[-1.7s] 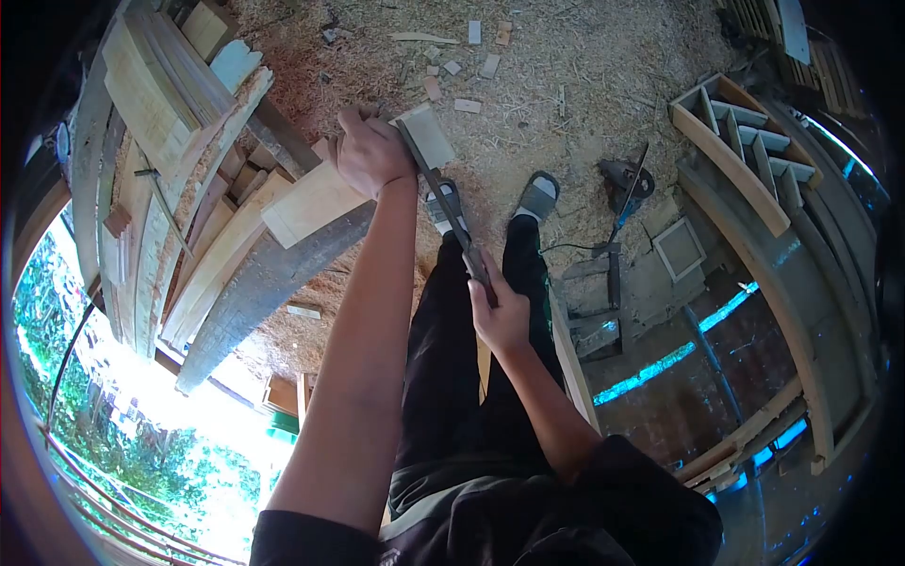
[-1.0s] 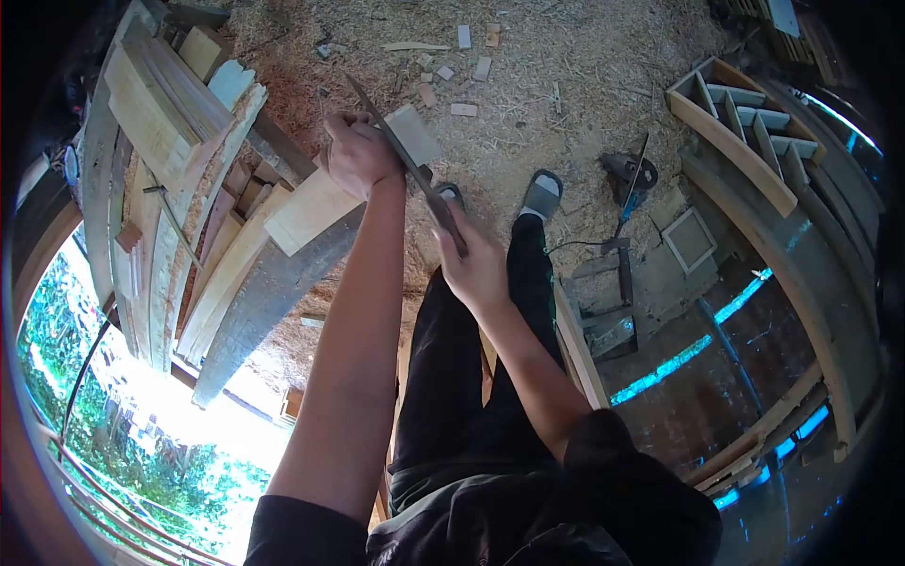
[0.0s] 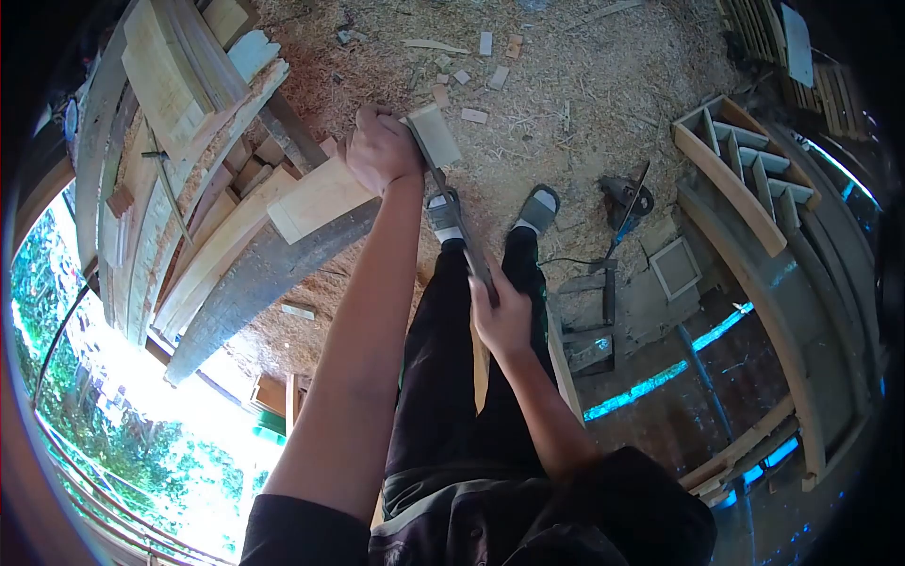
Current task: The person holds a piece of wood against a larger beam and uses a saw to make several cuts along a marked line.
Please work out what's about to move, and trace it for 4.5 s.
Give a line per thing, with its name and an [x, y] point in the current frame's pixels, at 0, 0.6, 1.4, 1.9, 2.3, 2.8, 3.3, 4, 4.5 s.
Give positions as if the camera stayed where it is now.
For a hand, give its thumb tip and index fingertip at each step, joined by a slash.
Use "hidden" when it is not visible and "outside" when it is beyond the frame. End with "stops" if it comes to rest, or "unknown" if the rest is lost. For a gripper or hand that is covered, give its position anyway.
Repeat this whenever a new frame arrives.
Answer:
hand saw with wooden handle: [451, 205] [432, 168] [434, 171] [453, 211] [455, 211] [449, 196] [414, 134] [439, 175] [414, 134]
left hand: [376, 117]/[388, 117] [378, 117]/[387, 117] [373, 120]/[364, 111] stops
right hand: [475, 280]/[488, 248] [454, 240]/[468, 205] [454, 242]/[466, 208] [475, 282]/[488, 249] [475, 276]/[488, 244] [477, 266]/[487, 235] [449, 213]/[459, 181] [461, 245]/[474, 213] [452, 221]/[465, 187]

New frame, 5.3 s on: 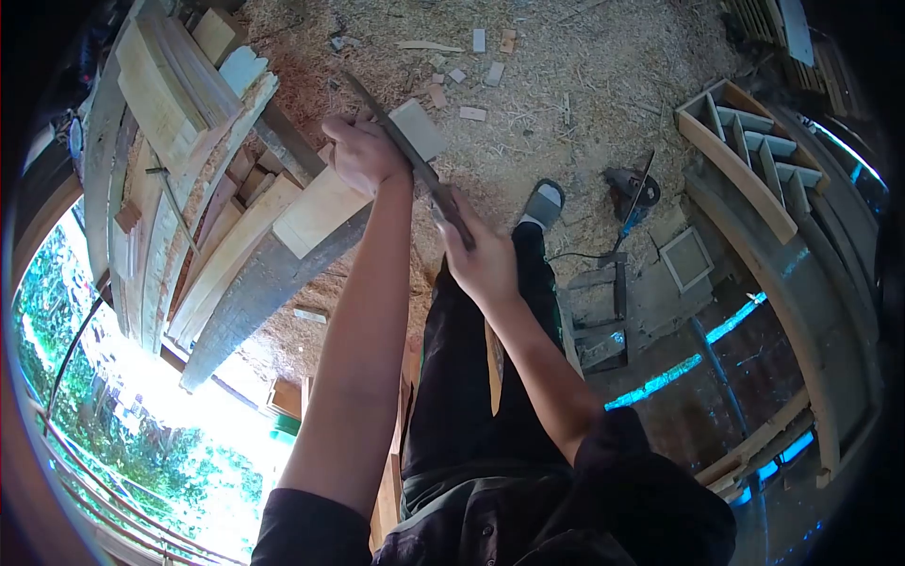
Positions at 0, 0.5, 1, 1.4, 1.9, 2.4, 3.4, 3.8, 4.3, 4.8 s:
hand saw with wooden handle: [412, 156] [455, 213] [450, 203] [452, 206] [500, 200] [437, 189] [408, 209] [387, 225] [535, 219] [521, 240]
short pale wooden board: [356, 178] [357, 181] [355, 180] [355, 181] [356, 181] [341, 197] [326, 212] stops
left hand: [353, 123]/[344, 124] [353, 124]/[342, 125] [360, 121]/[350, 124] [357, 120]/[346, 126] [354, 124]/[348, 129] [401, 185]/[344, 144] [374, 201]/[319, 165] [377, 197]/[323, 168] [402, 208]/[365, 194] [386, 213]/[386, 207]
right hand: [448, 233]/[460, 200] [480, 273]/[490, 238] [484, 266]/[490, 232] [477, 263]/[485, 229] [532, 294]/[535, 268] [477, 274]/[486, 230] [456, 290]/[453, 242] [447, 315]/[447, 260] [558, 306]/[592, 285] [553, 316]/[582, 296]

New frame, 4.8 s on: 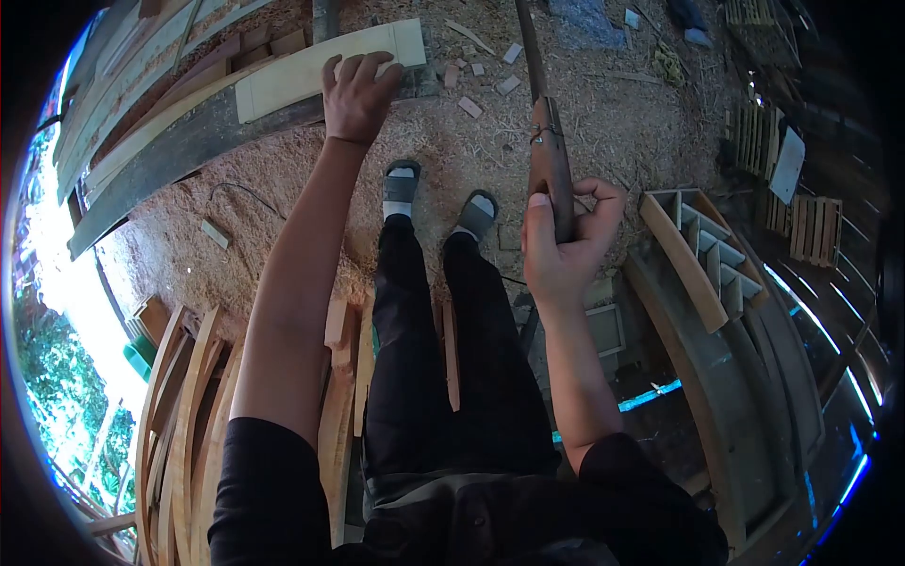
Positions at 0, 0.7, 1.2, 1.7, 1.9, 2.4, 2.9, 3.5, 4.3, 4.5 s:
hand saw with wooden handle: [540, 96] [534, 98] [482, 100] [446, 80] [438, 69] [402, 77] [398, 75] [397, 80] [403, 96] [393, 47]
left hand: [391, 80]/[398, 71] [391, 78]/[398, 69] [391, 76]/[388, 72] [381, 3]/[367, 6] [379, 5]/[368, 6] [369, 5]/[362, 17] [374, 7]/[364, 21] [362, 7]/outside [371, 13]/[372, 12] [371, 15]/[373, 15]
right hand: [534, 199]/[572, 187] [530, 193]/[568, 179] [489, 196]/[526, 178] [459, 167]/[487, 164] [446, 153]/[461, 160] [410, 150]/[422, 159] [401, 149]/[413, 142] [394, 128]/[422, 103] [405, 154]/[426, 130] [391, 94]/[410, 81]

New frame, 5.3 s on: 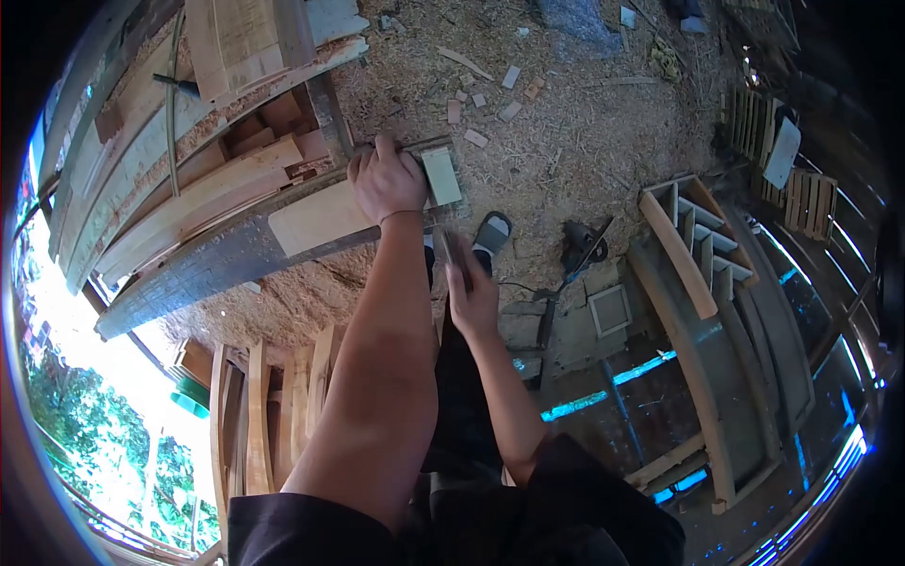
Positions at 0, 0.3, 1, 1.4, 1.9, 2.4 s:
hand saw with wooden handle: [434, 216] [427, 190] [443, 226] [441, 223] [418, 148] [446, 238]
right hand: [450, 269]/[460, 243] [446, 253]/[453, 227] [460, 284]/[471, 253] [459, 278]/[469, 246] [439, 228]/[448, 197] [463, 297]/[472, 269]

